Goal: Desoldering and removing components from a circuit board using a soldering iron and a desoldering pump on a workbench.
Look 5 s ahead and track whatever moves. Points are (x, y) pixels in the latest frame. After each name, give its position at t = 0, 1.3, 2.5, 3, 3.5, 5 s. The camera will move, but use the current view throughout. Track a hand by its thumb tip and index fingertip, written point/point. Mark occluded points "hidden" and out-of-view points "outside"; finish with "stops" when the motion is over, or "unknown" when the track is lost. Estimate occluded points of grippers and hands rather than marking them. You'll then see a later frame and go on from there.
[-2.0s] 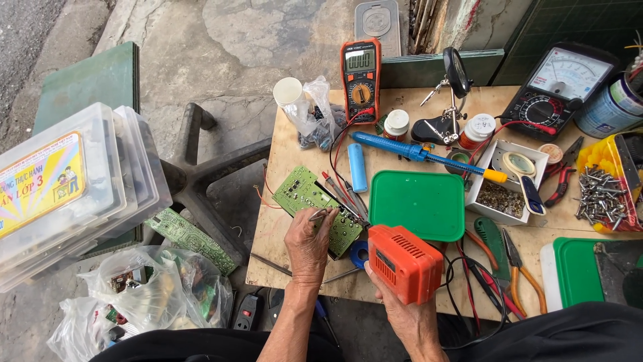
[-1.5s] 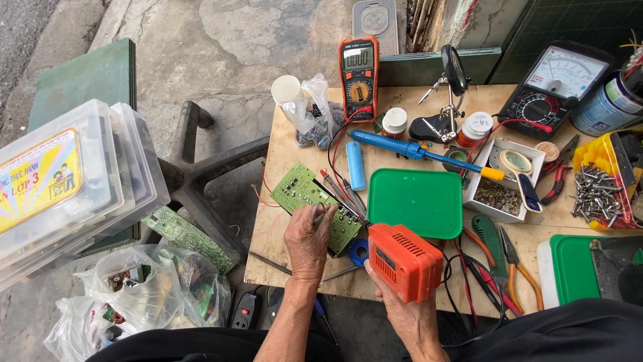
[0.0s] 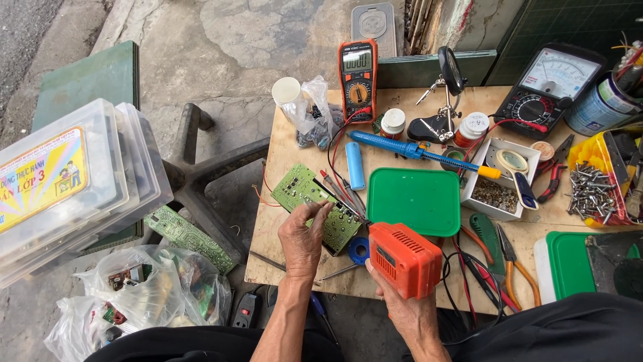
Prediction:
bent piece of solder wire: (312, 215) (285, 221) (289, 222) (293, 222) (295, 222) (322, 218)
left hand: (332, 207)/(328, 208) (313, 227)/(307, 208) (315, 221)/(316, 214) (318, 221)/(318, 215) (320, 221)/(320, 216) (332, 219)/(329, 210)
right hand: (370, 267)/(385, 244) (369, 270)/(384, 244) (366, 268)/(385, 241) (365, 270)/(388, 237) (370, 282)/(373, 251) (365, 275)/(373, 247)

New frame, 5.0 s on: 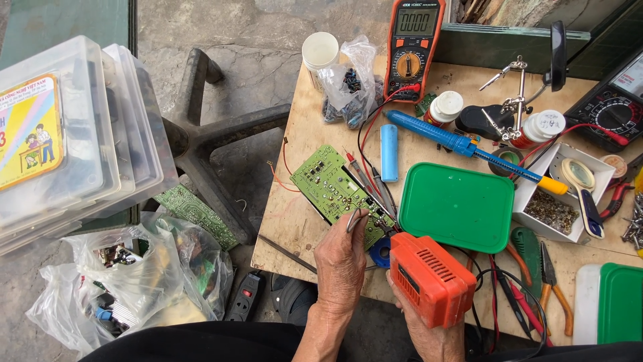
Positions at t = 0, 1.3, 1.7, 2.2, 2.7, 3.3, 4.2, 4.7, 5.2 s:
bent piece of solder wire: (355, 220) (369, 214) (362, 209) (351, 205) (346, 204) (353, 208) (341, 205) (334, 202) (333, 200)
right hand: (390, 283)/(404, 255) (391, 279)/(405, 262) (390, 280)/(398, 281) (390, 279)/(399, 274) (391, 279)/(398, 281) (393, 277)/(403, 267) (390, 282)/(402, 273) (391, 275)/(400, 264) (391, 275)/(399, 261)

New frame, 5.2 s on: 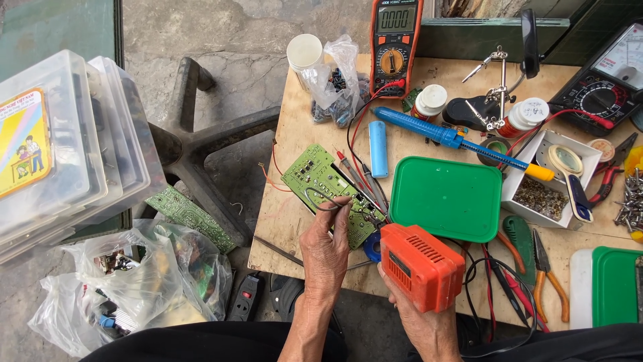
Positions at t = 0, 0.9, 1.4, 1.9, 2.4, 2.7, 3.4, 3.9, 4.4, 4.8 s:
orange soldering gun: (421, 265) (421, 265) (421, 266) (420, 265) (463, 280) outside outside outside (559, 228) (473, 207)
bent piece of solder wire: (321, 198) (318, 200) (336, 208) (352, 219) (350, 215) (351, 217) (348, 213) (352, 217) (360, 215) (354, 210)
left hand: (348, 213)/(348, 199) (346, 210)/(347, 199) (353, 215)/(355, 205) (358, 221)/(360, 207) (364, 215)/(355, 222) (365, 221)/(364, 214) (359, 224)/(364, 201) (367, 218)/(365, 215) (367, 216)/(364, 212) (359, 220)/(361, 201)
right hand: (383, 270)/(392, 255) (383, 272)/(393, 267) (383, 272)/(393, 258) (383, 273)/(395, 257) (409, 280)/(421, 267) (549, 280)/(632, 245) (627, 199)/(634, 207) (605, 201)/(606, 208) (501, 218)/(488, 208) (444, 201)/(427, 208)

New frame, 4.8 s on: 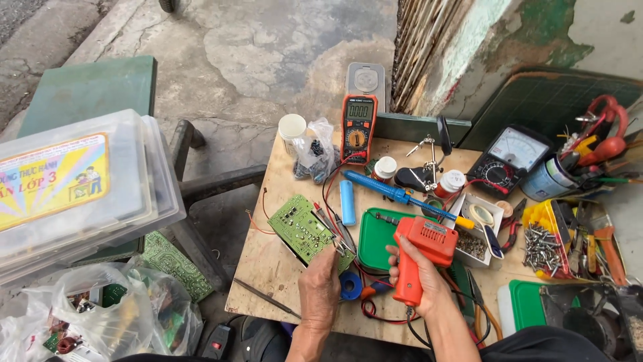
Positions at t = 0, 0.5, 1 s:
orange soldering gun: (423, 244) (411, 255) (411, 255)
bent piece of solder wire: (334, 246) (329, 252) (253, 223)
left hand: (337, 256)/(339, 239) (343, 249)/(331, 259) (282, 249)/(283, 240)
right hand: (402, 240)/(389, 248) (482, 241)/(493, 225) (390, 206)/(397, 191)

